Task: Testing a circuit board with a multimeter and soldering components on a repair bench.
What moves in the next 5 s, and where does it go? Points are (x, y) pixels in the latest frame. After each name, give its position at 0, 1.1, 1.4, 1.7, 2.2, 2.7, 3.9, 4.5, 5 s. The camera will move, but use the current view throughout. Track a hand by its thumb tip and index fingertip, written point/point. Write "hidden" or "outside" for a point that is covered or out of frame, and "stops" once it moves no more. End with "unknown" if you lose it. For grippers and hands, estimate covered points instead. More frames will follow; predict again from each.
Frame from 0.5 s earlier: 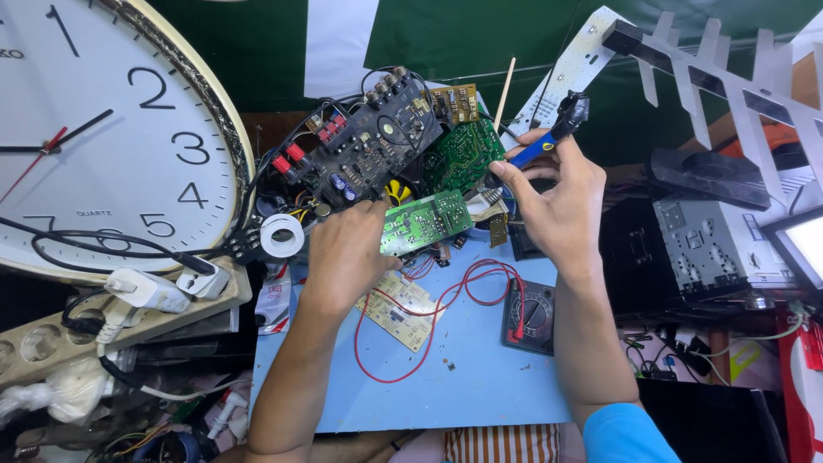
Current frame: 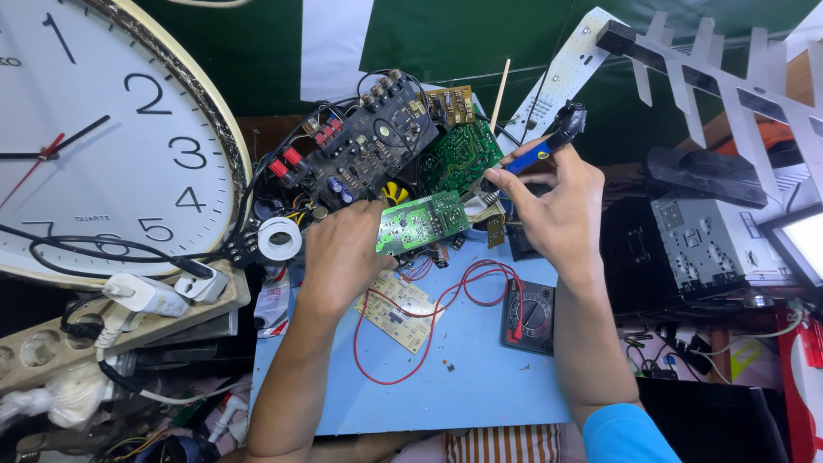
right hand: (486, 168)/(513, 156) (491, 177)/(519, 164) (487, 180)/(512, 168) (490, 180)/(513, 168) (488, 180)/(510, 169) (486, 177)/(513, 169) (498, 177)/(516, 165) (484, 179)/(516, 166) (487, 187)/(508, 168)

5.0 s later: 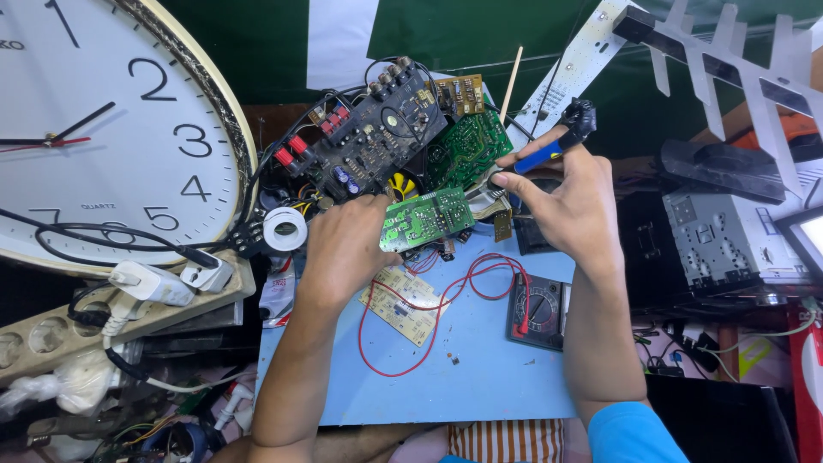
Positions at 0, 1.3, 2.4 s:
right hand: (496, 178)/(519, 159) (491, 172)/(517, 159) (506, 164)/(522, 155)

